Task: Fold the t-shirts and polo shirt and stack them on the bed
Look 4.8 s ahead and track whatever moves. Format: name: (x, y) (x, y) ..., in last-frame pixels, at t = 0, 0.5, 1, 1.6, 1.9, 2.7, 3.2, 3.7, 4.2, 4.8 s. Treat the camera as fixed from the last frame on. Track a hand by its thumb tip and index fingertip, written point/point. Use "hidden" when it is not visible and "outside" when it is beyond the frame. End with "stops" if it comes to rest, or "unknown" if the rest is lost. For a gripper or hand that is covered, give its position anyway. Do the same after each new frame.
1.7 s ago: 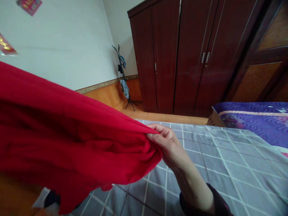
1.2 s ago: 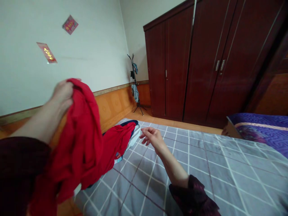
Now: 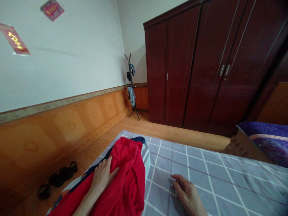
red t-shirt with cartoon eyes print: (124, 180) (118, 187) (115, 190) (115, 189) (115, 189) (106, 197) (130, 213) (132, 207) (131, 204) outside
red shirt with small chest logo: (74, 199) (74, 199) (74, 199) (74, 199) (74, 199) outside outside outside stops
left hand: (115, 167)/(111, 158) (119, 165)/(107, 155) (117, 166)/(111, 160) (113, 162)/(110, 162) (109, 162)/(108, 157) (116, 165)/(119, 161) (134, 165)/(136, 176) outside/(159, 185) (144, 184)/(147, 178) outside
right hand: (173, 182)/(169, 178) (174, 183)/(169, 178) (172, 192)/(169, 185) outside outside outside outside outside outside outside

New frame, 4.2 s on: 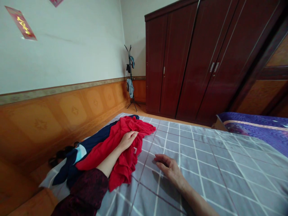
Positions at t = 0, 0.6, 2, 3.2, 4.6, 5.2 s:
red t-shirt with cartoon eyes print: (127, 151) (130, 152) (139, 148) (160, 154) (180, 149) (181, 150)
red shirt with small chest logo: (94, 157) (94, 157) (94, 157) (94, 157) (109, 140) (104, 138)
left hand: (136, 133)/(139, 133) (141, 145)/(142, 144) (145, 150)/(148, 151) (154, 163)/(153, 170) (120, 132)/(119, 125) (136, 137)/(142, 131)
right hand: (156, 163)/(154, 157) (154, 163)/(153, 157) (157, 160)/(161, 148) (212, 142)/(207, 142) (231, 152)/(226, 151) (229, 151)/(225, 152)

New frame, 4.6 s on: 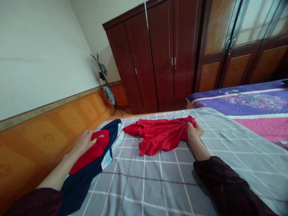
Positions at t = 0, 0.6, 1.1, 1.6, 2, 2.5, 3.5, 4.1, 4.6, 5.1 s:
red t-shirt with cartoon eyes print: (160, 134) (161, 134) (163, 135) (157, 152) (152, 149) (152, 149) (150, 149) (150, 147) (149, 151) (146, 147)
left hand: (101, 138)/(99, 132) (120, 138)/(125, 131) (151, 146)/(152, 144) (144, 140)/(146, 139) (134, 134)/(136, 134) (142, 139)/(142, 139) (128, 134)/(131, 136) (125, 131)/(126, 129) (141, 130)/(142, 129) unknown
right hand: (189, 123)/(188, 123) (188, 122)/(188, 124) (182, 122)/(182, 122) (162, 128)/(163, 119) (147, 139)/(147, 129) (149, 141)/(147, 144) (159, 126)/(159, 126) (160, 131)/(158, 133) (155, 136)/(152, 134) (151, 138)/(149, 137)

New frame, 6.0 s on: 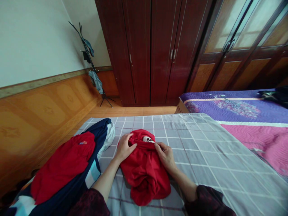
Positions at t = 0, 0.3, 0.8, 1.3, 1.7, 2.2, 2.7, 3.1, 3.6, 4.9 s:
red t-shirt with cartoon eyes print: (144, 168) (143, 168) (144, 168) (144, 166) (130, 167) (132, 159) (142, 166) (144, 168) (143, 169) (140, 171)
left hand: (133, 143)/(134, 135) (131, 142)/(134, 138) (123, 135)/(123, 135) (91, 134)/(92, 138) (69, 132)/(70, 137) (84, 130)/(85, 131) (145, 149)/(143, 145) (144, 146)/(144, 149) (150, 152)/(150, 147) (149, 159)/(148, 157)
right hand: (155, 145)/(152, 147) (153, 149)/(150, 148) (156, 149)/(152, 145) (179, 142)/(175, 138) (158, 148)/(155, 146) (160, 139)/(160, 143) (165, 137)/(164, 139) (157, 144)/(158, 137) (162, 141)/(158, 139) (159, 149)/(155, 143)

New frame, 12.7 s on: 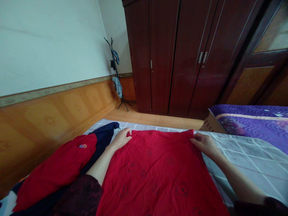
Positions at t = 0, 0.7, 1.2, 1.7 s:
left hand: (130, 137)/(131, 134) (123, 126)/(122, 127) (128, 127)/(126, 126) (152, 147)/(151, 137)

